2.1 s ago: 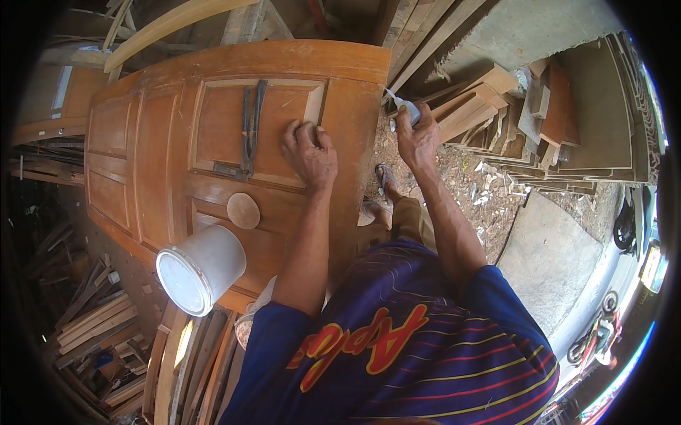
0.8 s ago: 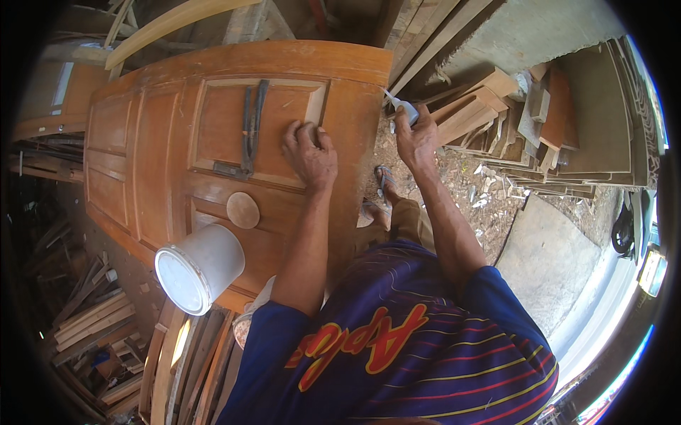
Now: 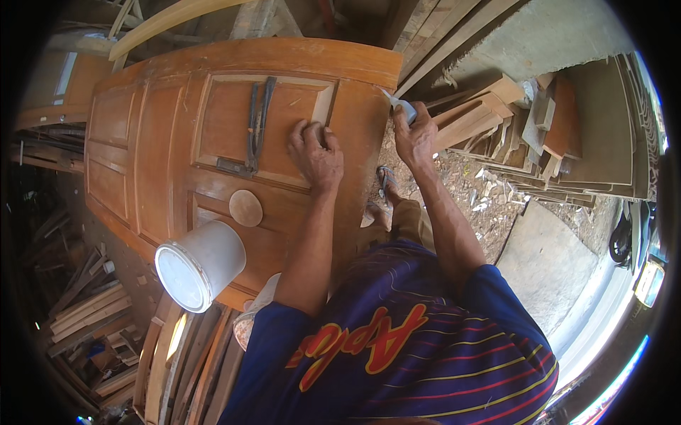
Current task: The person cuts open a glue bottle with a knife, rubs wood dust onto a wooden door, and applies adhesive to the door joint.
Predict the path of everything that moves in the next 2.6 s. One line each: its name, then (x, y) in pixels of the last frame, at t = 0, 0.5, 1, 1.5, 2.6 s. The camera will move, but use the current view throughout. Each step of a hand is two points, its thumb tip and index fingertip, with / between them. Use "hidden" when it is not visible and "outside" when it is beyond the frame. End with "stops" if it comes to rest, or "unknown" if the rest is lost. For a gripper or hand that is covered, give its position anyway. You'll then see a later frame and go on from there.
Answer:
small white glue bottle: (404, 110) (393, 124) (380, 110) (376, 105) (368, 112)
right hand: (399, 108)/(403, 111) (392, 128)/(387, 126) (376, 113)/(381, 112) (373, 109)/(375, 102) (365, 121)/(365, 111)

